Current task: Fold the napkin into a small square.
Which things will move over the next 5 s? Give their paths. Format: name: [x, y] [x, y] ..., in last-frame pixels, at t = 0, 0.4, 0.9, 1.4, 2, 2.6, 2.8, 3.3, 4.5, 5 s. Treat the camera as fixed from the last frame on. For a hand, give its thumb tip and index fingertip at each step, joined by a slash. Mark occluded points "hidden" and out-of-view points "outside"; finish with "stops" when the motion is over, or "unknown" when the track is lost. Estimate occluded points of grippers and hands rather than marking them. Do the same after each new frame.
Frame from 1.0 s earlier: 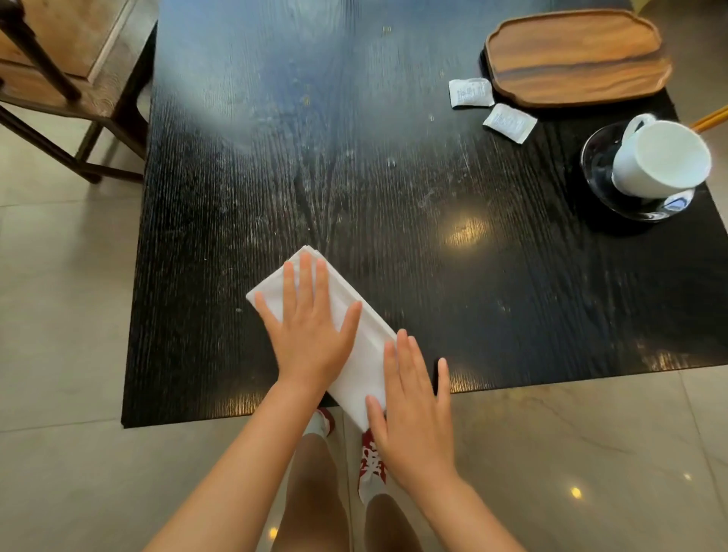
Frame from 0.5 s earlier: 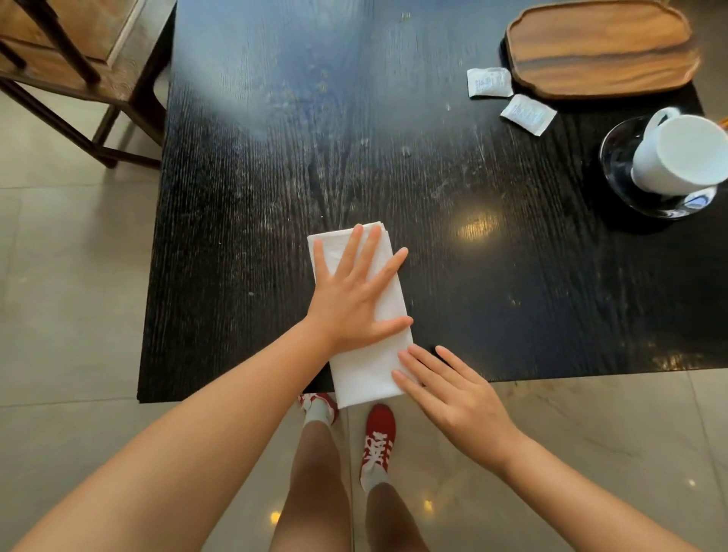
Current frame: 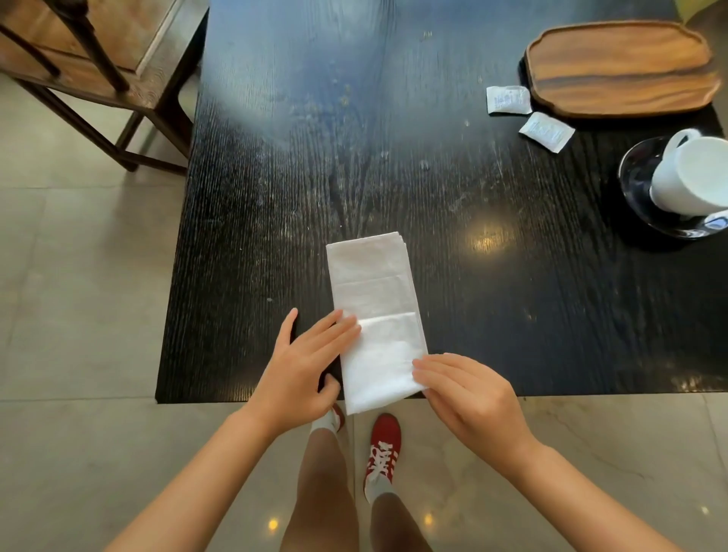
white napkin: [375, 321] [379, 323] [378, 279] [373, 280] [378, 312] [379, 334] [387, 341] [433, 344] [496, 201] [688, 19]
left hand: [334, 367]/[355, 322] [346, 345]/[353, 326] [341, 298]/[338, 280] [360, 282]/[354, 240] [368, 317]/[361, 273] [351, 325]/[352, 325] [364, 331]/[364, 331] [398, 327]/[402, 312] [458, 180]/[457, 181] [633, 55]/[650, 3]
right hand: [426, 378]/[418, 371] [413, 360]/[409, 330] [408, 295]/[412, 298] [388, 275]/[387, 234] [389, 315]/[396, 269] [392, 335]/[400, 287] [401, 343]/[416, 296] [481, 347]/[471, 335] [546, 205]/[553, 195] outside

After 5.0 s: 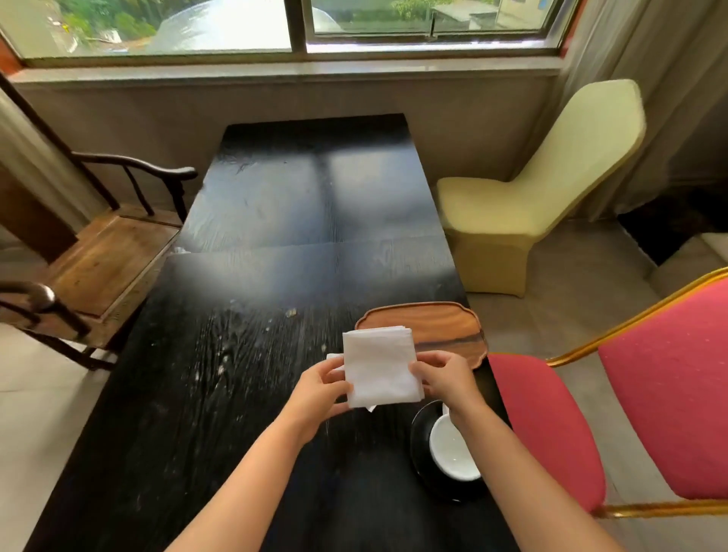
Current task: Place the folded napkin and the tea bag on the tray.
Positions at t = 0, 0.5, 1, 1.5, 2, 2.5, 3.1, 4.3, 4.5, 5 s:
white napkin: [381, 366] [409, 331] [408, 338] stops
white and green tea bag packet: [334, 360] [334, 360] [334, 360] [334, 360] [346, 364] [322, 400] [302, 398] [357, 402] [367, 398] [436, 364]
white and green tea bag packet: [364, 393] [364, 393] [364, 393] [364, 393] [360, 388] [361, 390] [364, 395] [358, 387] [367, 382] [433, 348]
left hand: [351, 389]/[357, 358] [383, 342]/[385, 324] [394, 350]/[384, 316] [406, 347]/[397, 316] [341, 362]/[341, 347] [316, 394]/[312, 398] [296, 403]/[304, 396] [348, 403]/[355, 395] [359, 398]/[367, 389] [421, 365]/[425, 351]
right hand: [410, 365]/[410, 356] [430, 334]/[436, 317] [431, 343]/[424, 312] [418, 340]/[417, 314] [363, 394]/[368, 384] [358, 409]/[369, 392] [368, 396]/[365, 399] [361, 373]/[356, 371] [371, 374]/[367, 370] [440, 347]/[438, 347]

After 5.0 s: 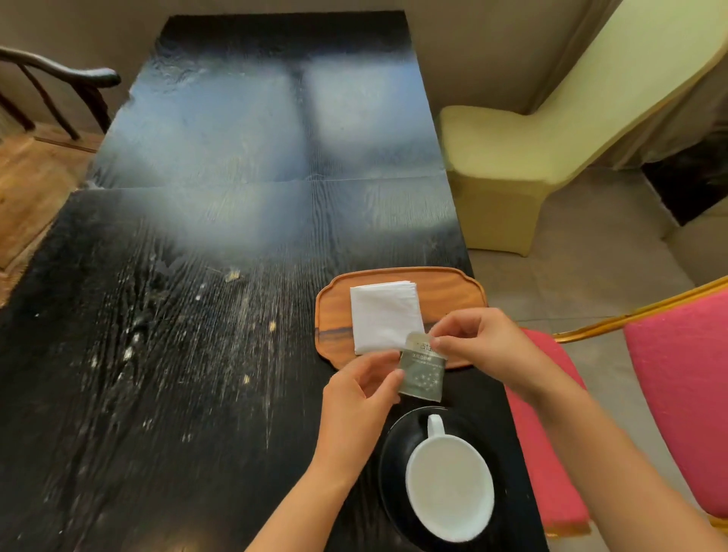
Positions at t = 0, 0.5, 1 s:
white and green tea bag packet: [422, 372] [454, 317] [456, 316]
left hand: [400, 371]/[406, 351] [474, 358]/[464, 317] [477, 357]/[458, 315]
right hand: [429, 344]/[427, 345] [456, 306]/[454, 306] [452, 302]/[451, 301]

